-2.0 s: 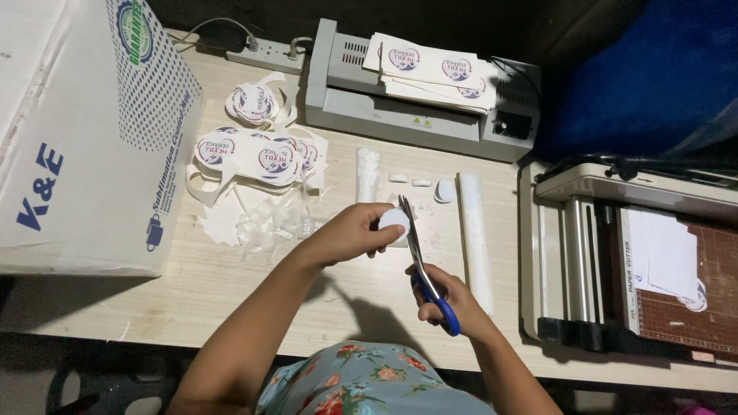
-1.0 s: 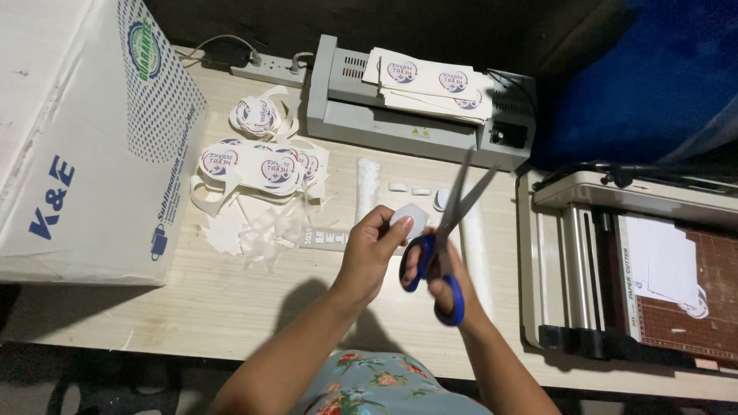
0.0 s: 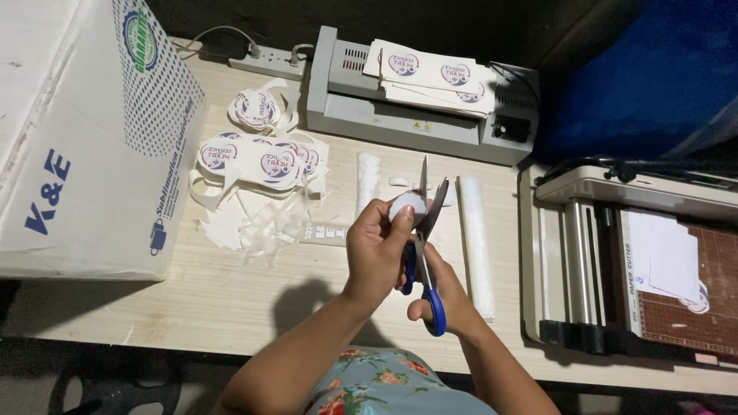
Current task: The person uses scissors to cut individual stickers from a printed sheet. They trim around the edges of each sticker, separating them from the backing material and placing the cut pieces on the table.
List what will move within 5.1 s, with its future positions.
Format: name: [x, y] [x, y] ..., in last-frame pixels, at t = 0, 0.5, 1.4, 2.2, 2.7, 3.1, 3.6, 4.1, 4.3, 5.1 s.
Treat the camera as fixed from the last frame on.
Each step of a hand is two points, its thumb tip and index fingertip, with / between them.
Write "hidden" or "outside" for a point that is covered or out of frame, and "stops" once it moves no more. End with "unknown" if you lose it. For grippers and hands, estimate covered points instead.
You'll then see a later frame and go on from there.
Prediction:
blue-handled scissors: [422, 250] [422, 250] [428, 252] [436, 255] [436, 256] [433, 257] stops
left hand: [408, 211]/[412, 221] [410, 211]/[410, 220] [411, 213]/[409, 225] [413, 211]/[415, 217] [412, 212]/[412, 222] [415, 214]/[413, 224] [411, 216]/[406, 224] [410, 219]/[401, 229] [410, 220]/[400, 230] [401, 217]/[396, 220]
right hand: [419, 316]/[398, 238] [421, 311]/[398, 240] [431, 312]/[403, 246] [435, 314]/[413, 251] [443, 314]/[414, 253] [444, 313]/[409, 257] [441, 315]/[414, 260] [444, 318]/[419, 265] [441, 317]/[421, 266] [431, 315]/[419, 267]

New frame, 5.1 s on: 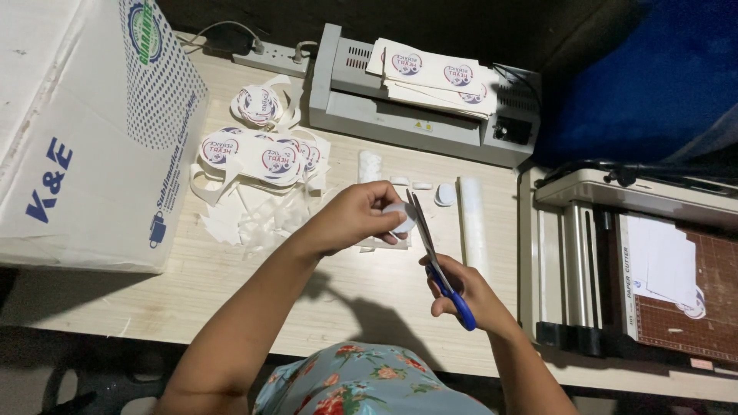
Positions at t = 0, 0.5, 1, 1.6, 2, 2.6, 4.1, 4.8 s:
blue-handled scissors: [434, 261] [434, 256] [464, 207] [433, 245] [434, 250] [432, 251] [467, 244] [464, 239]
round white sticker: [400, 217] [402, 199] [419, 219] [406, 213] [411, 212] [413, 214] [419, 229] hidden
left hand: [403, 215]/[399, 218] [405, 196]/[410, 194] [424, 222]/[423, 215] [411, 208]/[417, 203] [417, 211]/[421, 216] [420, 211]/[422, 218] [419, 226]/[417, 219] [441, 219]/[456, 190]
right hand: [431, 313]/[420, 266] [426, 303]/[421, 265] [433, 229]/[442, 200] [436, 301]/[414, 230] [442, 312]/[410, 244] [437, 308]/[409, 246] [445, 250]/[464, 243] [445, 243]/[461, 240]

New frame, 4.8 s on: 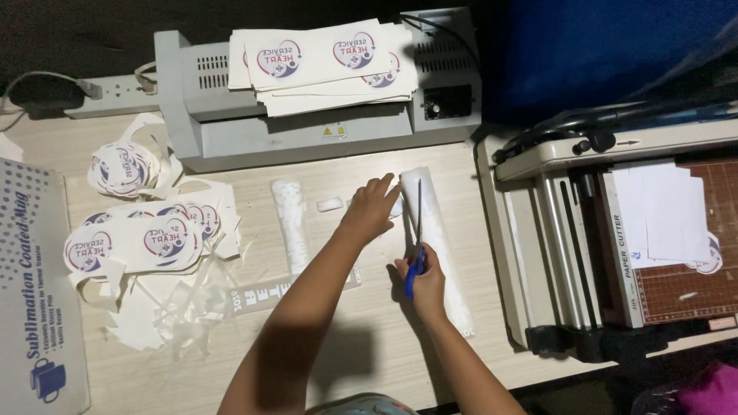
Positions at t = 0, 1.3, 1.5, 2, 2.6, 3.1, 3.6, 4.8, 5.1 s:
blue-handled scissors: [419, 244] [397, 246] [367, 246] [367, 242] [352, 251] [351, 254] [378, 255] [380, 246] [372, 257]
long translucent strip with white lettering: [277, 292] [277, 292] [277, 292] [277, 292] [273, 299] [261, 272] [301, 256] [269, 270] [232, 308]
translucent film scrap: hidden [349, 243] [344, 243] [343, 244] [192, 289] [200, 296] [200, 296] hidden hidden
left hand: [388, 223]/[398, 183] [339, 252]/[338, 231] [334, 327]/[332, 312] [338, 247]/[333, 233] [190, 303]/[176, 294] [334, 343]/[326, 312] [301, 341]/[284, 313] [334, 324]/[331, 305] [310, 305]/[312, 281]
right hand: [396, 259]/[417, 244] [380, 265]/[396, 246] [358, 267]/[371, 247] [351, 260]/[368, 245] [339, 277]/[349, 258] [340, 284]/[344, 249] [357, 278]/[371, 249] [355, 277]/[370, 245] [344, 297]/[355, 255]

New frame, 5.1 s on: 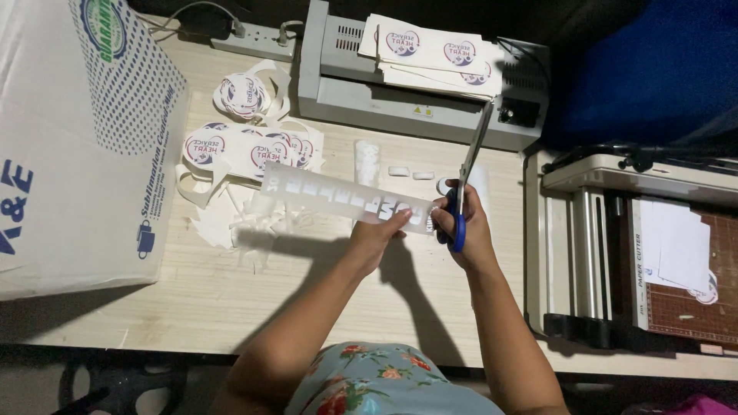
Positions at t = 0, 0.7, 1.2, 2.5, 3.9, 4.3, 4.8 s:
blue-handled scissors: [464, 184] [404, 264] [403, 264] [437, 237] [448, 216] [452, 214] [452, 200]
long translucent strip with white lettering: [346, 197] [298, 224] [292, 232] [327, 210] [328, 271] stops
small KINDER label: hidden hidden hidden hidden [410, 226] [407, 228] [430, 235]
left hand: [407, 210]/[404, 201] [387, 201]/[384, 192] [385, 202]/[385, 193] [386, 205]/[381, 206] [411, 238]/[410, 234] [405, 234]/[405, 237] [417, 257]/[425, 251]
right hand: [433, 212]/[446, 185] [401, 315]/[387, 253] [382, 301]/[387, 265] [410, 259]/[421, 231] [424, 236]/[428, 216] [422, 237]/[434, 210] [432, 235]/[432, 199]

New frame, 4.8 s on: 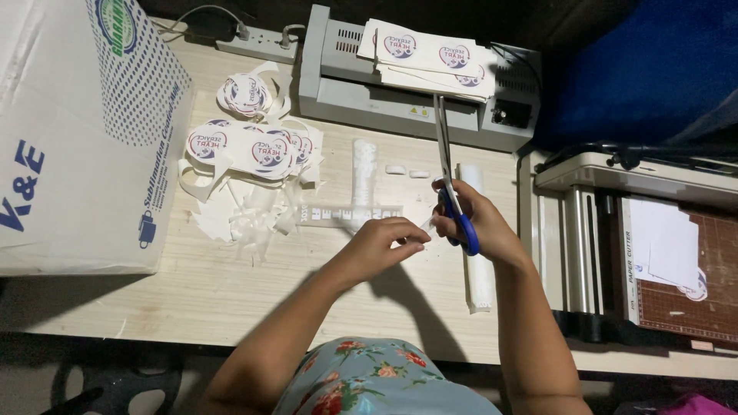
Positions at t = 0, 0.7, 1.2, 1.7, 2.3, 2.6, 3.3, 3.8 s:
blue-handled scissors: [450, 189] [413, 258] stops
small KINDER label: [429, 224] [394, 199] [399, 198] [398, 197] [395, 194] [394, 193] [399, 198] [403, 208]
left hand: [417, 245]/[425, 240] [398, 209]/[401, 192] [398, 207]/[402, 190] [398, 208]/[403, 183] [397, 206]/[397, 173] [395, 206]/[395, 173] [400, 212]/[404, 178] [400, 201]/[401, 192]
right hand: [431, 222]/[431, 190] [411, 303]/[399, 248] [412, 308]/[395, 260] [415, 304]/[395, 264] [400, 299]/[397, 267] stops

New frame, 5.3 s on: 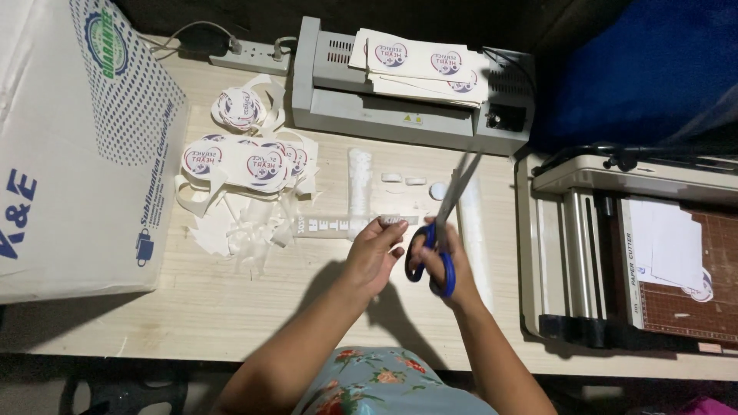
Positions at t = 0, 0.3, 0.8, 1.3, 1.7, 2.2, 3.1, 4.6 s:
blue-handled scissors: [442, 225] [406, 268] [406, 269] [404, 265] [434, 246] [456, 225] [411, 262] [472, 236]
small KINDER label: [398, 219] [393, 216] [390, 217] [388, 215] [406, 236] [420, 250] [388, 213] [420, 181]
left hand: [403, 225]/[397, 227] [398, 219]/[400, 216] [394, 220]/[396, 218] [393, 218]/[394, 214] [406, 238]/[401, 235] [415, 250]/[413, 239] [395, 215]/[394, 217] [417, 181]/[416, 182]
right hand: [421, 248]/[431, 219] [404, 311]/[391, 264] [406, 314]/[391, 267] [394, 305]/[389, 267] [426, 286]/[413, 245] [427, 247]/[437, 223] [405, 302]/[395, 263] [455, 238]/[461, 232]

